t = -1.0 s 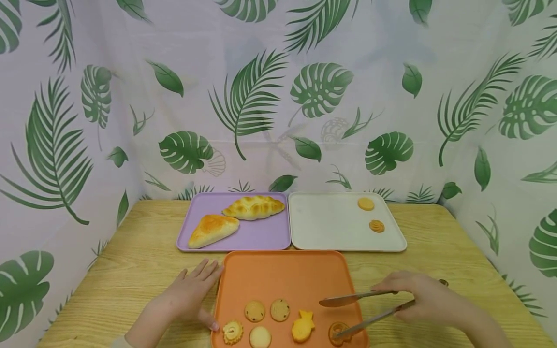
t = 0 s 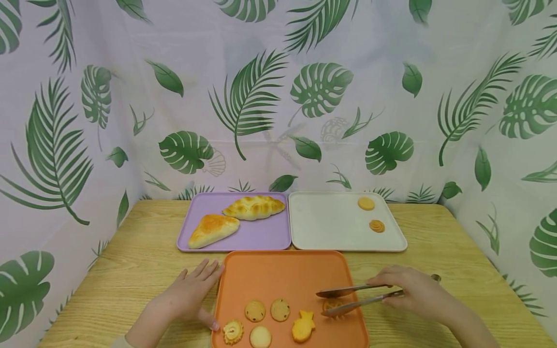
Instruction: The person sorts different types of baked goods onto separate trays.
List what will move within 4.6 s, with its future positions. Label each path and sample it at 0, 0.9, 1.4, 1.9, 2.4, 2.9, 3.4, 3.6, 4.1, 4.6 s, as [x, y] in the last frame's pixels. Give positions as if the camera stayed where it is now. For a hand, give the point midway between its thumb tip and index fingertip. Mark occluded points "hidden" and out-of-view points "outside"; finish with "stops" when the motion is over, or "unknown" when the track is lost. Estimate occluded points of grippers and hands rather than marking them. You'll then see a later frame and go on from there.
metal tongs: [374, 293] [382, 257] [389, 228] [384, 213] [379, 204] [377, 204] [377, 209] [377, 216] [378, 240] [361, 274]
dark brown patterned cookie: [332, 307] [338, 262] [347, 230] [351, 208] [348, 199] [347, 200] [344, 204] stops
right hand: [373, 283] [380, 251] [386, 225] [382, 211] [376, 202] [373, 199] [375, 207] [377, 214] [376, 237] [361, 266]

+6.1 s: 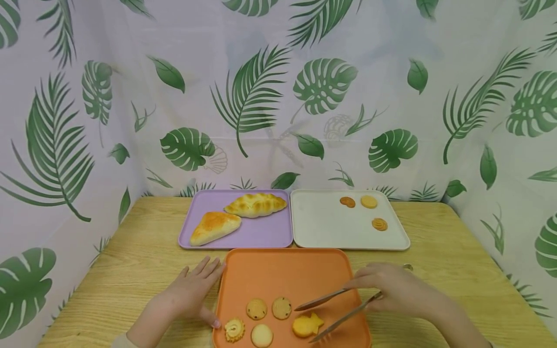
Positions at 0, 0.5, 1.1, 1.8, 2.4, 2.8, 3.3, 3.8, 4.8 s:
metal tongs: [352, 299] [348, 299] [367, 278] [390, 237] [398, 220] [397, 223] [397, 223] [384, 220] [328, 255]
fish-shaped cookie: [306, 325] [307, 324] [321, 293] [341, 238] [355, 216] [356, 219] stops
right hand: [356, 289] [352, 289] [366, 270] [388, 232] [396, 217] [394, 219] [392, 219] [382, 216] [332, 248]

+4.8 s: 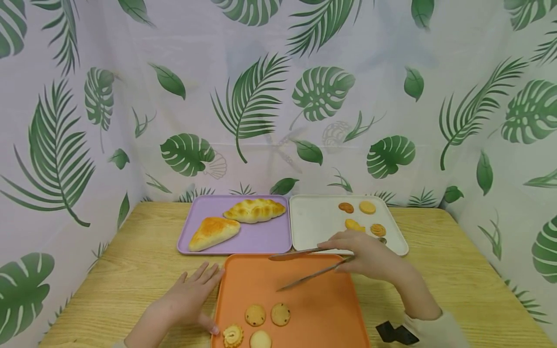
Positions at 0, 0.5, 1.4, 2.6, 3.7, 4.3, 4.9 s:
metal tongs: [326, 260] [314, 283] [318, 276] [363, 227] [355, 211] [354, 210] [358, 218]
chocolate chip cookie: [280, 314] [280, 314] [285, 298] [325, 226] [330, 205] [329, 205] [326, 207]
right hand: [331, 253] [321, 274] [327, 267] [365, 224] [357, 208] [357, 206] [361, 214]

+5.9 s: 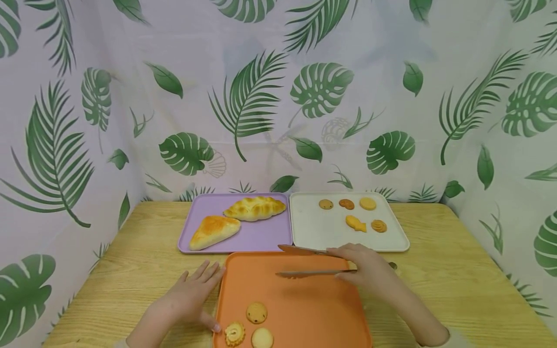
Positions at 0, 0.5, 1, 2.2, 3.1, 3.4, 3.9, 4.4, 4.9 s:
metal tongs: [332, 263] [304, 285] [294, 295] [332, 252] [356, 216] [360, 216] [362, 224] [365, 221] [357, 220]
chocolate chip cookie: [257, 312] [257, 312] [256, 310] [293, 254] [321, 212] [327, 212] [334, 222] stops
right hand: [335, 255] [311, 276] [301, 285] [335, 246] [355, 214] [361, 214] [364, 220] [366, 218] [358, 216]

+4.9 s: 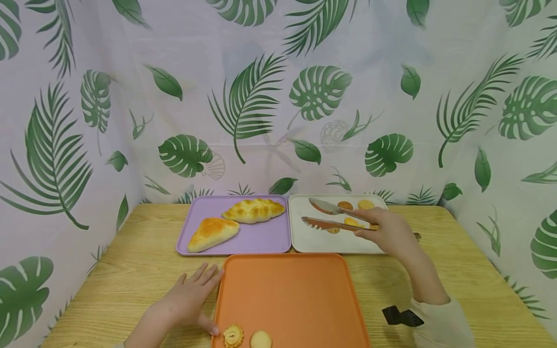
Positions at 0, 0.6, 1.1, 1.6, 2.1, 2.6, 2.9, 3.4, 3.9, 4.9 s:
metal tongs: [355, 221] [329, 241] [304, 279] [294, 303] [295, 300] [314, 272] [329, 256] [346, 237] [343, 223] [332, 205]
pale plain round cookie: [260, 340] [260, 340] [260, 340] [260, 340] [262, 331] [277, 295] [289, 273] [304, 243] [308, 221] [305, 204]
right hand: [356, 218] [330, 237] [312, 270] [303, 292] [304, 289] [321, 265] [333, 250] [347, 232] [346, 219] [335, 203]

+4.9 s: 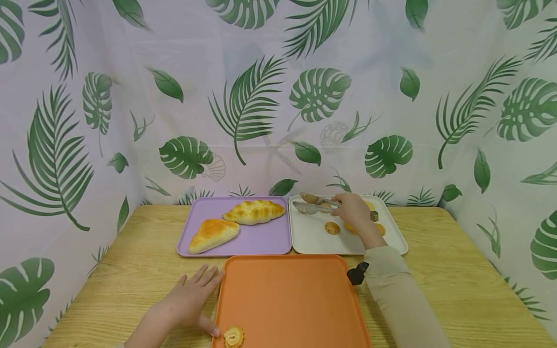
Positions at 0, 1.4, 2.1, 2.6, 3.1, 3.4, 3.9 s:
metal tongs: [332, 206] [323, 236] [292, 289] [274, 310] [274, 311] [283, 303] [300, 275]
scalloped lion-face cookie: [233, 337] [233, 337] [233, 337] [233, 337] [237, 336] [245, 327] [261, 288]
right hand: [336, 204] [326, 232] [301, 280] [284, 297] [283, 300] [290, 294] [308, 268]

